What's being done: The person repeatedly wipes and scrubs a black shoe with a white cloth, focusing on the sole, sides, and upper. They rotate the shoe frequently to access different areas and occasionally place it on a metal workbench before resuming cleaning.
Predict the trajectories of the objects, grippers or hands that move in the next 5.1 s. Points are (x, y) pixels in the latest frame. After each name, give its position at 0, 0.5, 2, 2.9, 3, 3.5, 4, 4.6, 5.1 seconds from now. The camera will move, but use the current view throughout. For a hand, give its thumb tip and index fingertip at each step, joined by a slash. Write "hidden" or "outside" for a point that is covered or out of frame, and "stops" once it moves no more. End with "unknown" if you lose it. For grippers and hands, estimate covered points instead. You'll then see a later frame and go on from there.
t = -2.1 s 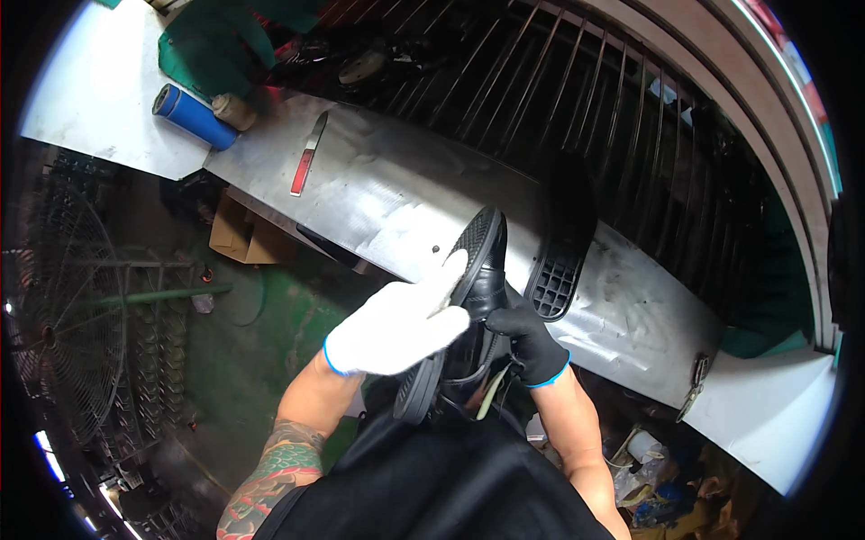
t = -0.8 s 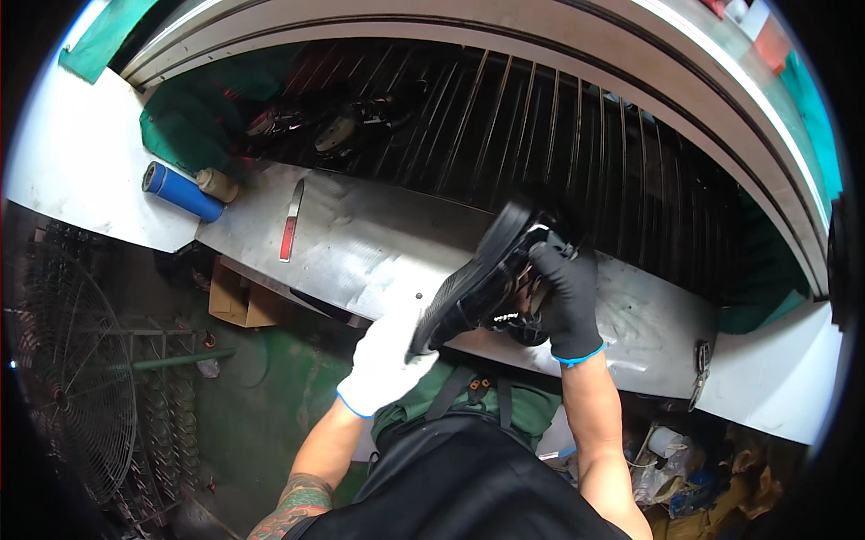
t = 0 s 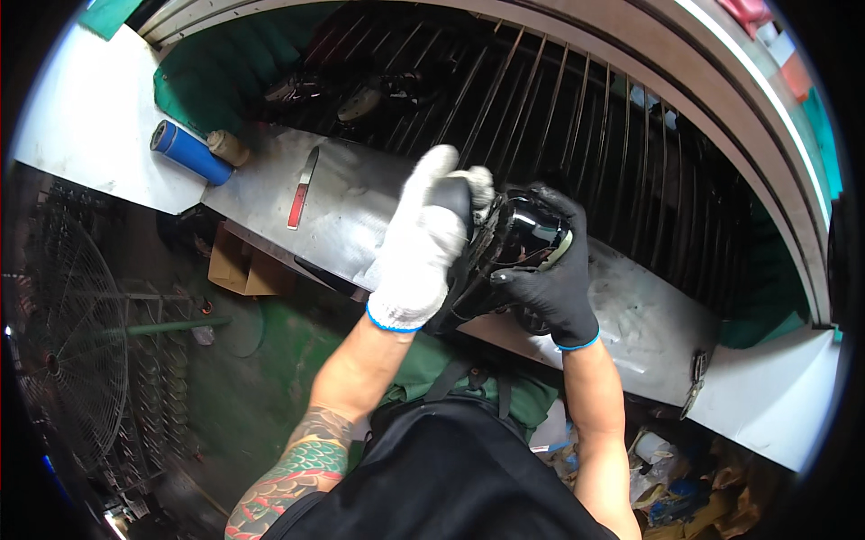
black patent lace-up shoe: (503, 250) (518, 260) (449, 338) (454, 284) (441, 262) (412, 315) (430, 297) (456, 334) (469, 318)
left hand: (436, 210)/(449, 152) (412, 169)/(444, 146) (398, 370)/(427, 350) (422, 334)/(423, 312) (404, 299)/(395, 263) (339, 284)/(376, 262) (421, 318)/(419, 243) (402, 238)/(407, 230) (417, 280)/(415, 289)
right hand: (484, 286)/(536, 191) (496, 281)/(542, 191) (463, 361)/(446, 315) (450, 364)/(453, 303) (455, 355)/(484, 278) (465, 378)/(457, 308) (484, 375)/(482, 285) (485, 392)/(461, 361) (489, 378)/(467, 336)

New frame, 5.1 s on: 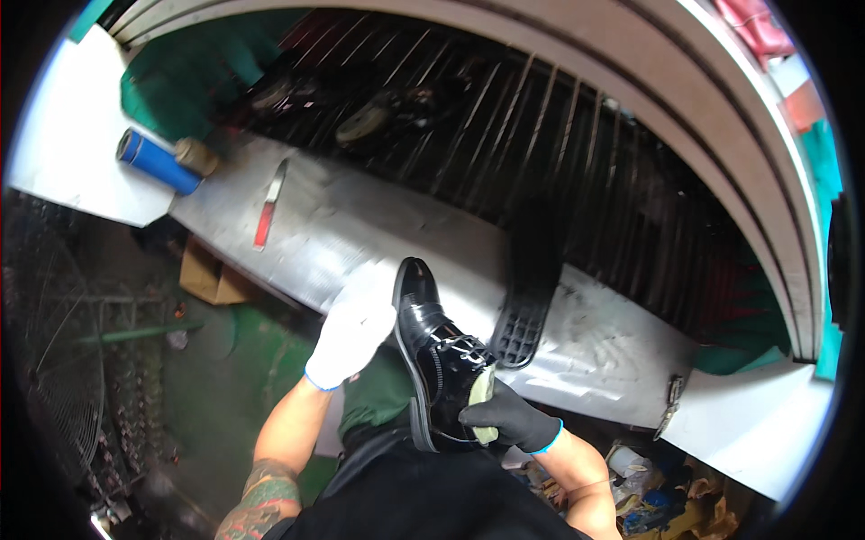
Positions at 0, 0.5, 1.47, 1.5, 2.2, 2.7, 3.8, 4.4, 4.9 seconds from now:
black patent lace-up shoe: (441, 358) (580, 111) hidden hidden (588, 118) (588, 118) hidden hidden hidden
black patent lace-up shoe: (392, 115) (392, 115) (392, 115) (392, 115) (397, 130) (315, 320) (442, 333) stops
black rubber shoe sole: (528, 288) (528, 288) (528, 288) (528, 288) (528, 288) (482, 278) stops
left hand: (387, 310)/(386, 317) (401, 294)/(396, 304) (406, 300)/(402, 299) (406, 300)/(404, 297) (390, 138)/(394, 122) (310, 393)/(360, 329) (412, 374)/(398, 332) stops
right hand: (460, 415)/(439, 367) (590, 134)/(593, 120) (588, 144)/(591, 128) (602, 166)/(604, 150) (591, 337)/(594, 330) (501, 209)/(498, 184) (473, 358)/(491, 244) (479, 362)/(478, 245) (478, 363)/(478, 248)

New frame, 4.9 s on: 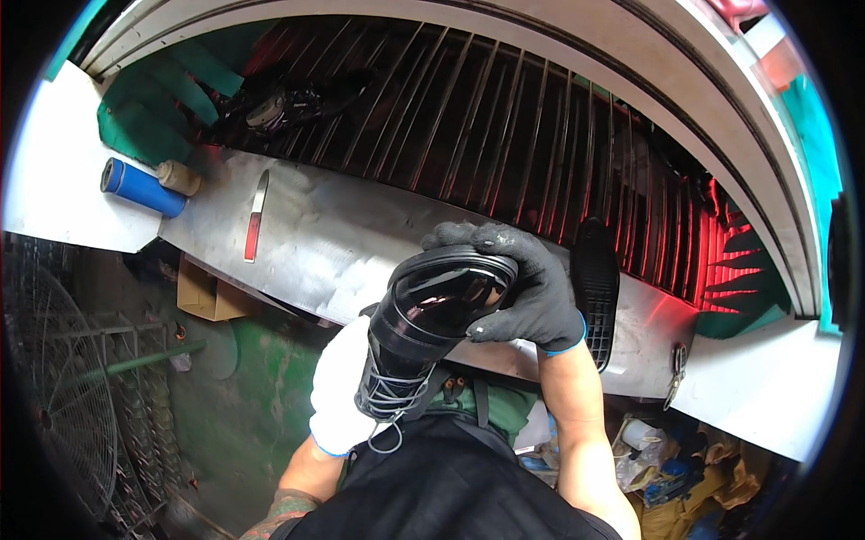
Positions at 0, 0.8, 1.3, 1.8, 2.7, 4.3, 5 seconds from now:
black patent lace-up shoe: (427, 324) (381, 319) (367, 319) (370, 309) (427, 357) (425, 342) (424, 298)
black rubber shoe sole: (466, 258) (437, 280) (410, 293) (415, 287) (404, 322) (392, 320) (369, 292)
left hand: (415, 369)/(390, 323) (379, 389)/(346, 325) (367, 405)/(370, 338) (387, 406)/(349, 327) (367, 375)/(370, 356) (411, 408)/(347, 333) (348, 294)/(348, 189)
right hand: (470, 349)/(457, 235) (421, 381)/(403, 226) (416, 342)/(420, 263) (444, 331)/(405, 275) (422, 373)/(414, 305) (486, 273)/(457, 268) (407, 337)/(457, 197)

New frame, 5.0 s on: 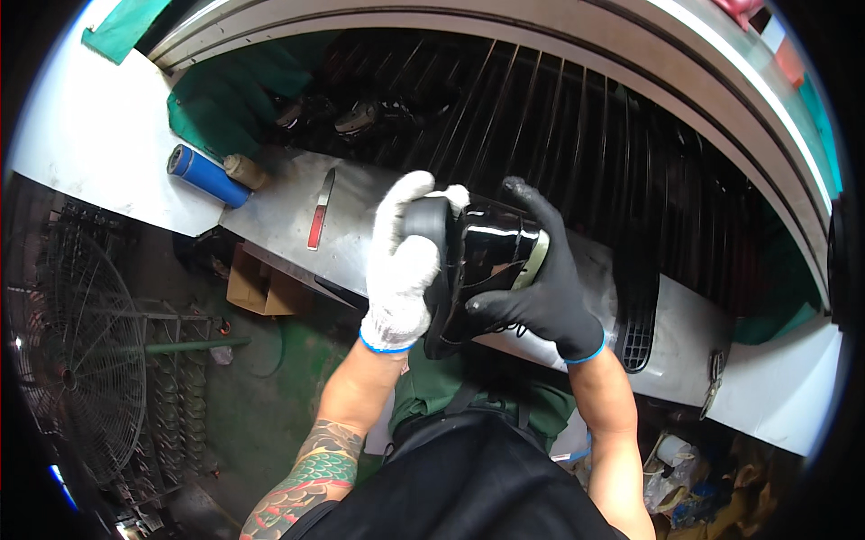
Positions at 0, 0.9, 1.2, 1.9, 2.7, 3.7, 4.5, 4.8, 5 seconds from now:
black patent lace-up shoe: (487, 263) (498, 270) (495, 321) (459, 350) (471, 324) (467, 294) (484, 310) (507, 297) (505, 277)
black rubber shoe sole: (435, 263) (456, 265) (441, 310) (441, 317) (441, 321) (430, 300) (437, 258) (460, 242) (464, 204)
left hand: (424, 250)/(421, 174) (443, 245)/(445, 169) (466, 358)/(454, 238) (412, 406)/(411, 342) (433, 368)/(424, 334) (403, 217)/(405, 186) (460, 325)/(470, 229) (506, 290)/(498, 205) (502, 253)/(437, 167)
right hand: (466, 307)/(514, 184) (477, 317)/(521, 206) (480, 357)/(483, 284) (451, 374)/(445, 304) (475, 382)/(458, 340) (481, 387)/(476, 326) (505, 379)/(518, 292) (521, 382)/(539, 284) (513, 376)/(546, 271)

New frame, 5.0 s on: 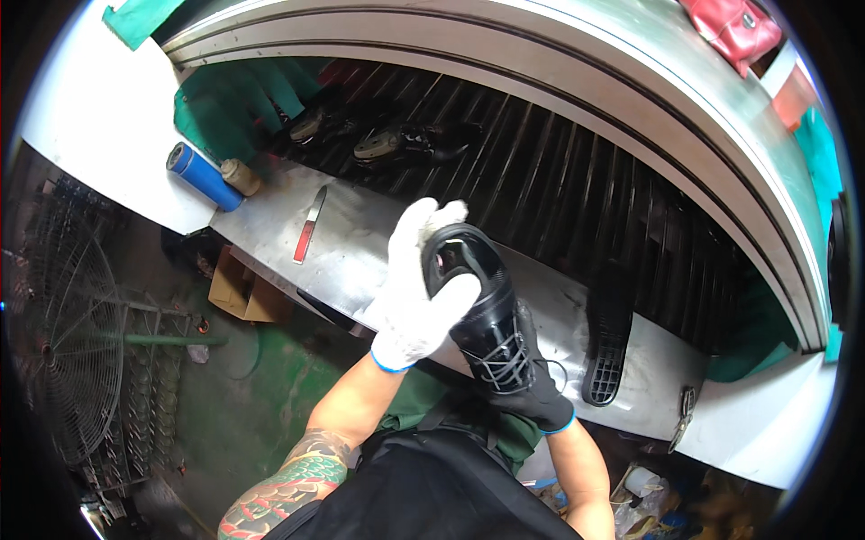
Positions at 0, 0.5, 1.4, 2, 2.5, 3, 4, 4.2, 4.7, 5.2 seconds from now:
black patent lace-up shoe: (478, 308) (417, 347) (447, 336) (411, 321) (480, 344) (483, 362) hidden hidden hidden hidden
black patent lace-up shoe: (411, 143) (411, 143) (411, 143) (411, 143) (411, 143) (411, 143) (411, 143) (411, 143) (411, 143) (422, 187)
black rubber shoe sole: (446, 236) (445, 350) (481, 344) (440, 341) (449, 339) (454, 365) hidden hidden hidden hidden
black rubber shoe sole: hidden hidden hidden hidden hidden hidden hidden hidden (522, 196) (542, 265)
left hand: (476, 286)/(424, 200) (390, 393)/(416, 343) (415, 401)/(422, 323) (419, 396)/(354, 321) (451, 412)/(453, 379) (442, 328)/(438, 336) (441, 331)/(430, 337) (440, 326)/(429, 333) (392, 194)/(385, 160) (405, 210)/(395, 186)
right hand: (481, 400)/(519, 304) (468, 349)/(468, 331) (472, 359)/(471, 348) (416, 372)/(435, 339) (476, 424)/(467, 377) (501, 427)/(486, 385) (524, 113)/(528, 99) (505, 96)/(509, 83) (579, 257)/(581, 221) (591, 305)/(600, 279)

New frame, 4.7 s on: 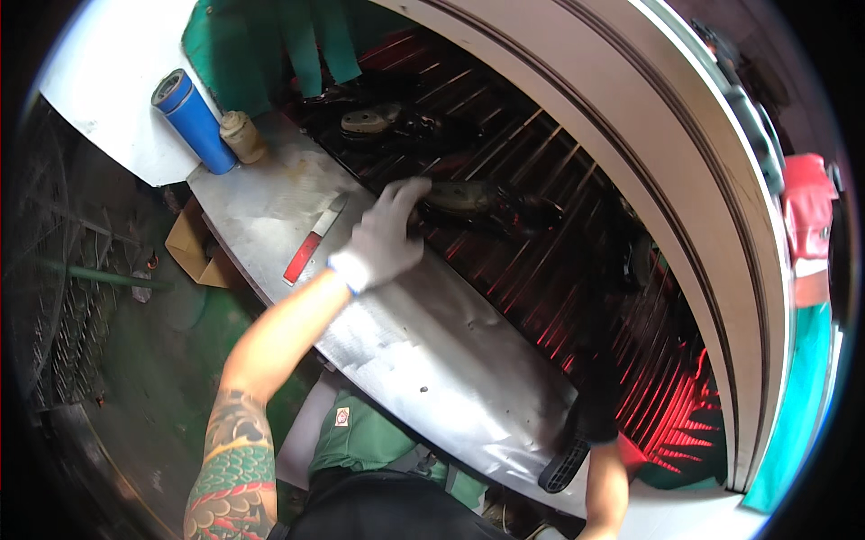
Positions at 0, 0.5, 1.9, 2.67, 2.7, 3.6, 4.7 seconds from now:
black patent lace-up shoe: (487, 208) (465, 260) (425, 346) (414, 421) (418, 420) (471, 450) (433, 413)
black rubber shoe sole: (568, 452) (576, 433) (495, 385) (534, 422) (543, 429) (548, 429) (492, 421)
black rubber shoe sole: (589, 331) (581, 412) stops
left hand: (420, 230)/(427, 187) (441, 272)/(433, 230) (380, 371)/(401, 319) (390, 459)/(370, 403) (390, 456)/(377, 406) (409, 458)/(414, 420) (386, 481)/(382, 404)
right hand: (582, 359)/(597, 325) (572, 400)/(588, 378) (561, 360)/(557, 338) (553, 420)/(556, 353) (548, 439)/(563, 361) (496, 471)/(533, 393) (436, 460)/(489, 380)

